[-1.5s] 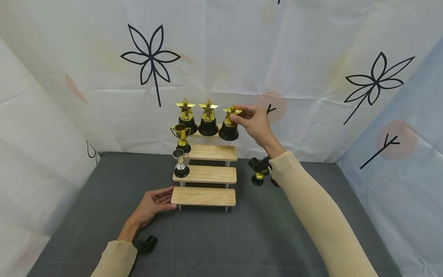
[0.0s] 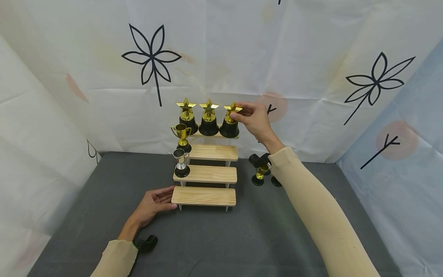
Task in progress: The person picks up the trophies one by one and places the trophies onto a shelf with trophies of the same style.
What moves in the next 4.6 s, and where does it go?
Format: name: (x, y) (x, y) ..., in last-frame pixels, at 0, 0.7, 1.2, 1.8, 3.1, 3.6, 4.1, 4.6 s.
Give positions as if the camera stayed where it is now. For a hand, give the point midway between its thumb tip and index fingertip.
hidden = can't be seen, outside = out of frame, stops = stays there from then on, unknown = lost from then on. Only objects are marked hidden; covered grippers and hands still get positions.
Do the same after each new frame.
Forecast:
right hand: (231, 109) (233, 109) (240, 111) (246, 117) (255, 138) (260, 143) (267, 148) (273, 152)

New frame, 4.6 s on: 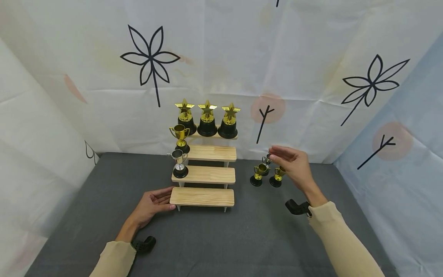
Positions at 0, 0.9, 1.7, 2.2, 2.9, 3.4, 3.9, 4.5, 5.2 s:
gold cup trophy with black base: (278, 177) (278, 177) (278, 177) (278, 177) (278, 176) (278, 176) (278, 176) (283, 174) (285, 171)
right hand: (271, 152) (283, 157) (285, 163) (282, 166) (282, 168) (281, 169) (282, 169) (288, 166) (290, 164)

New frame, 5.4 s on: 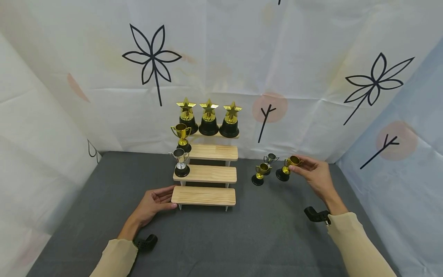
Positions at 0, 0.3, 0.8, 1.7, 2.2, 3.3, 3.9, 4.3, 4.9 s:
gold cup trophy with black base: (287, 168) (286, 167) (283, 165) (272, 160) (264, 160) (247, 157) (238, 154) (231, 152) (221, 149)
right hand: (291, 162) (291, 160) (288, 158) (277, 154) (268, 154) (250, 149) (241, 146) (233, 144) (221, 140)

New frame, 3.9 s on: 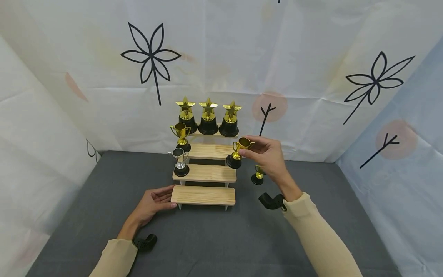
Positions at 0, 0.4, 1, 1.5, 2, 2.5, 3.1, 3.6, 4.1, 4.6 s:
gold cup trophy with black base: (237, 154) (231, 152) (221, 149) (217, 147) (214, 147) (212, 146) (210, 144) (209, 143) stops
right hand: (240, 146) (233, 144) (221, 140) (216, 139) (213, 138) (210, 137) (207, 136) (206, 134) stops

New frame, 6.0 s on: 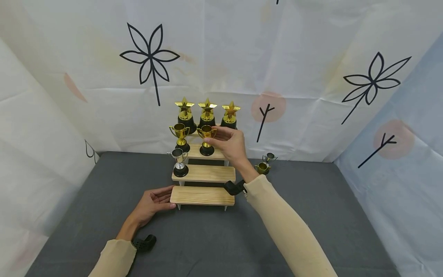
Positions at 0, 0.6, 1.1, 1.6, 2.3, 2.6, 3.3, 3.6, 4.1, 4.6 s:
right hand: (206, 133) (214, 136) (219, 138) (226, 142) (238, 149) (242, 151) (254, 153) (259, 155) (263, 157) (265, 159)

